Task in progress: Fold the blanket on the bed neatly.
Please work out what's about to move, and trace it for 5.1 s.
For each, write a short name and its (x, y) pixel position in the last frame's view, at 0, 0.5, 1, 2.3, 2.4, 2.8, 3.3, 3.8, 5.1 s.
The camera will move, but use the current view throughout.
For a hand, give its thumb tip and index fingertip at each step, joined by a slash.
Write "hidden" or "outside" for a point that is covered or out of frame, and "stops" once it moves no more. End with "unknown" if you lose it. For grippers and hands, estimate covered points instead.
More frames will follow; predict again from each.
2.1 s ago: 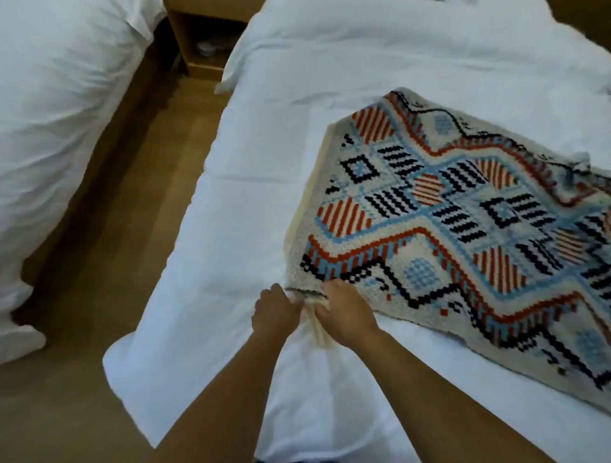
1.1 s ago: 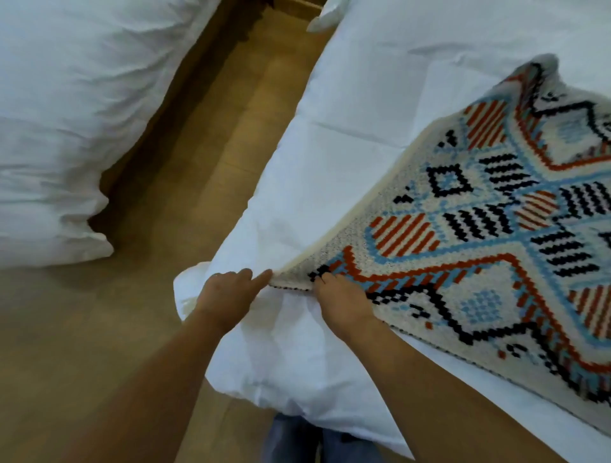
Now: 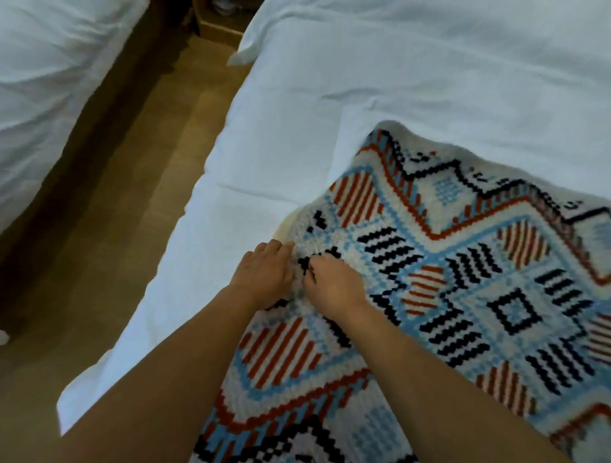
patterned knit blanket with tassels: (468, 310) (458, 297) (477, 307) (408, 271) (419, 270) (424, 291) (419, 296) (429, 303) (493, 309)
left hand: (294, 260)/(292, 234) (346, 181)/(342, 185) (384, 182)/(383, 187) (281, 156)/(271, 146) (287, 168)/(274, 161) (258, 236)/(249, 244) (241, 335)/(223, 341) (224, 426)/(189, 414) outside
right hand: (306, 264)/(312, 275) (353, 163)/(353, 158) (386, 173)/(400, 183) (287, 153)/(296, 139) (291, 164)/(301, 149) (274, 243)/(292, 218) (248, 312)/(269, 281) (227, 455)/(249, 394) outside/(388, 448)

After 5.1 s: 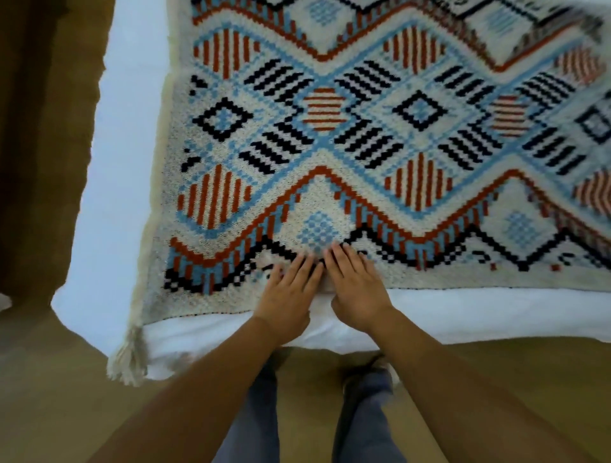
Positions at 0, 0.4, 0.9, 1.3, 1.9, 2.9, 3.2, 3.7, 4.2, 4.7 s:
patterned knit blanket with tassels: (411, 124) (411, 124) (411, 124) (411, 124) (411, 124) (496, 141) (509, 149) (445, 146) (418, 124) (417, 110)
left hand: (312, 299)/(318, 256) (371, 293)/(369, 262) (404, 278)/(397, 260) (473, 276)/(478, 242) (581, 280)/(583, 240) outside outside outside (600, 30)/outside (586, 18)/outside
right hand: (333, 285)/(326, 243) (439, 285)/(421, 258) (500, 321)/(484, 291) (512, 272)/(504, 240) outside outside outside outside outside/(602, 14) (596, 9)/(603, 12)

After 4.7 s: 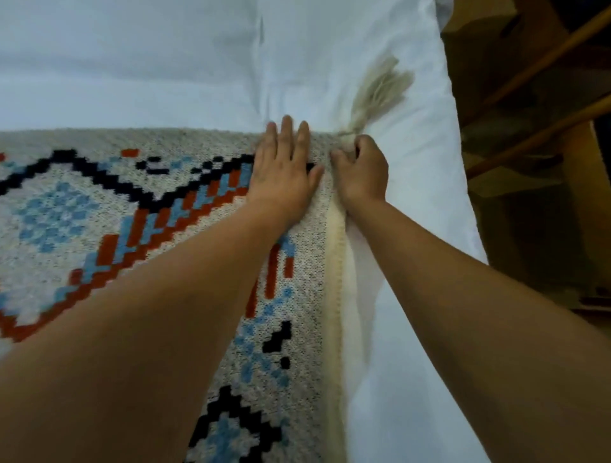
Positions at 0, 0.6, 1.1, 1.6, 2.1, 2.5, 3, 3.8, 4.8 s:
patterned knit blanket with tassels: (143, 258) (88, 377) outside outside outside outside outside outside hidden
left hand: (319, 162)/(298, 119) (322, 345)/(312, 294) outside outside outside outside outside outside outside
right hand: (334, 147)/(341, 156) (312, 323)/(320, 339) outside outside outside outside outside outside unknown

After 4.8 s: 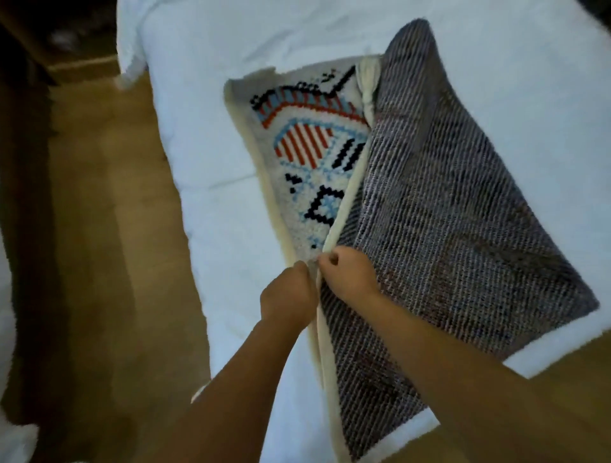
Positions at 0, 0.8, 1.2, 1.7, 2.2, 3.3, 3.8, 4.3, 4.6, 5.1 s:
patterned knit blanket with tassels: (420, 229) (407, 199) (400, 185) (358, 147) (363, 147) (356, 156) (375, 174) (397, 204) (407, 212) (396, 183)
left hand: (308, 270)/(303, 280) (372, 127)/(384, 106) (338, 104)/(354, 96) (218, 100)/(235, 84) (225, 99)/(236, 94) (225, 118)/(255, 79) (337, 234)/(367, 213) (459, 386)/(465, 348) (448, 371)/(491, 332) (483, 306)/(477, 303)
right hand: (319, 252)/(332, 270) (357, 162)/(375, 161) (352, 146)/(354, 152) (256, 154)/(262, 152) (258, 155)/(266, 153) (245, 152)/(255, 153) (321, 269)/(327, 276) (393, 391)/(384, 404) (379, 384)/(371, 394) (378, 323)/(373, 335)

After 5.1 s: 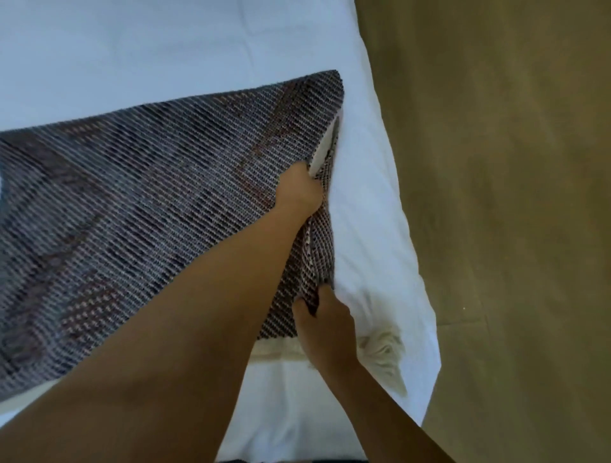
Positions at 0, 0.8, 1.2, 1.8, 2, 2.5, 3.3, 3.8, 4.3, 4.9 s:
patterned knit blanket with tassels: (162, 220) (91, 252) (50, 256) (53, 262) (48, 265) (22, 274) (59, 249) (32, 232) (40, 237) (26, 248)
left hand: (310, 177)/(308, 179) outside/(10, 250) (12, 269)/(2, 269) outside (10, 338)/(17, 340) outside (17, 189)/(20, 199) outside (7, 247)/(3, 250) outside
right hand: (296, 295)/(306, 303) outside outside outside outside outside (3, 170)/(18, 174) outside/(3, 143) outside/(13, 171) outside

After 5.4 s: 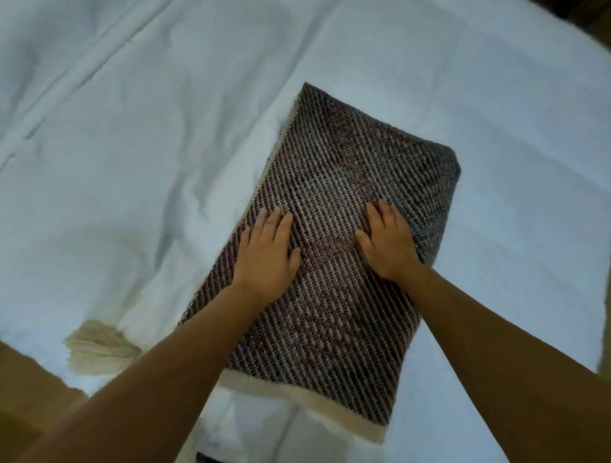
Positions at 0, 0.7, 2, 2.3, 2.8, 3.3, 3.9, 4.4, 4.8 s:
patterned knit blanket with tassels: (329, 253) (345, 229) (343, 242) (343, 242) (343, 242) (343, 242) (341, 239) (338, 292) (318, 309)
left hand: (299, 243)/(286, 206) (361, 108)/(340, 105) (361, 219)/(357, 190) (288, 269)/(269, 236) (262, 293)/(237, 260) (367, 166)/(367, 124) (340, 137)/(338, 118) (283, 204)/(285, 188) (199, 368)/(215, 335)
right hand: (358, 228)/(370, 200) (408, 157)/(429, 155) (370, 246)/(396, 222) (392, 312)/(416, 298) (363, 351)/(374, 331) (379, 186)/(398, 160) (404, 168)/(422, 161) (429, 272)/(437, 228) (368, 409)/(368, 347)

